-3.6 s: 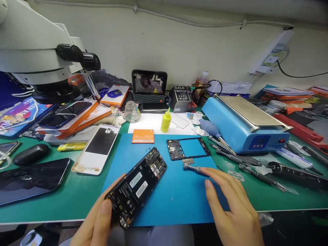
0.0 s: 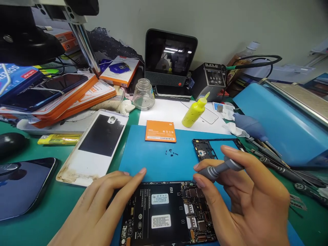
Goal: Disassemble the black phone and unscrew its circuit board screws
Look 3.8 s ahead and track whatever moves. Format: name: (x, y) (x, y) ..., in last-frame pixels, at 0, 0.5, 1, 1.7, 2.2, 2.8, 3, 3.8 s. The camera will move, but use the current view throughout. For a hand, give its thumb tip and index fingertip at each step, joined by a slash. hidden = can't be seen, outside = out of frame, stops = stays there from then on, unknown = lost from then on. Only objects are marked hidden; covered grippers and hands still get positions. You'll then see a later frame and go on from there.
gray precision screwdriver: (218, 169) (210, 177) (214, 181) (218, 181) (223, 187) (240, 187) (268, 193) outside
right hand: (199, 175)/(214, 150) (198, 178)/(208, 158) (192, 178)/(206, 164) (195, 180)/(221, 155) (211, 193)/(237, 160) (217, 187)/(262, 157) (241, 192)/(305, 167) (239, 239)/(288, 220)

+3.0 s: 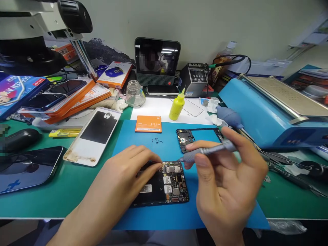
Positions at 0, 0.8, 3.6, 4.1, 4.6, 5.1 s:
gray precision screwdriver: (205, 152) (213, 191) hidden hidden (155, 151) (119, 142)
left hand: (158, 164)/(159, 169) (137, 171)/(136, 170) unknown
right hand: (194, 157)/(221, 130) (198, 193)/(217, 168) unknown

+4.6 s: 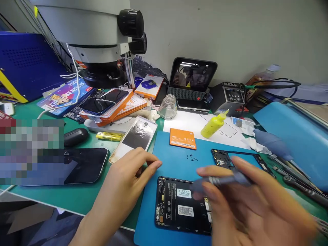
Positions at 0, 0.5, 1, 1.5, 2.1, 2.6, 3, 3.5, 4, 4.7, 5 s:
gray precision screwdriver: (219, 181) (175, 162) (176, 161) (164, 167) (168, 166) (170, 166) (173, 167) (183, 162) (172, 192) (164, 195) (163, 203)
left hand: (157, 161)/(158, 168) (155, 163)/(160, 166) (155, 164)/(160, 168) (151, 163)/(157, 170) (153, 163)/(158, 169) (156, 167)/(159, 171) (154, 165)/(160, 171) (159, 172)/(162, 178) (150, 165)/(159, 175) (153, 164)/(159, 169) (153, 164)/(156, 165)
right hand: (206, 186)/(226, 161) (171, 168)/(179, 143) (174, 167)/(179, 143) (167, 173)/(157, 150) (164, 169)/(163, 148) (170, 173)/(168, 149) (173, 176)/(176, 147) (178, 168)/(192, 141) (170, 199)/(171, 172) (169, 200)/(158, 177) (159, 199)/(152, 193)

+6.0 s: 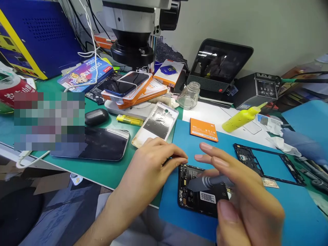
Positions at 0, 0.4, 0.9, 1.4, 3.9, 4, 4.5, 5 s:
gray precision screwdriver: (208, 182) (216, 166) (257, 176) (208, 195) hidden (202, 202) hidden hidden
left hand: (181, 156)/(185, 160) (185, 159)/(190, 165) (187, 161)/(192, 165) (177, 152)/(184, 158) (178, 155)/(185, 161) (177, 157)/(187, 164) (172, 166)/(179, 163) (182, 164)/(183, 165)
right hand: (212, 185)/(209, 160) (210, 168)/(227, 142) (234, 172)/(282, 151) (198, 196)/(205, 172) (198, 199)/(193, 195) (197, 207)/(188, 192) (195, 228)/(183, 214) unknown

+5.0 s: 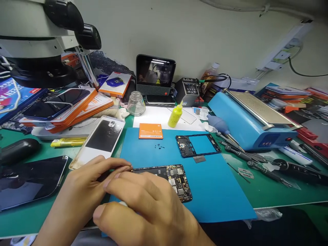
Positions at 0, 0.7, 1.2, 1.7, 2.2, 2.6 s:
gray precision screwdriver: hidden hidden (133, 176) (153, 165) (201, 158) (213, 160)
left hand: (121, 167)/(128, 167) (123, 164)/(129, 169) (107, 174)/(115, 172) (124, 184)/(134, 189) (137, 159)/(143, 162) (140, 144)/(142, 148)

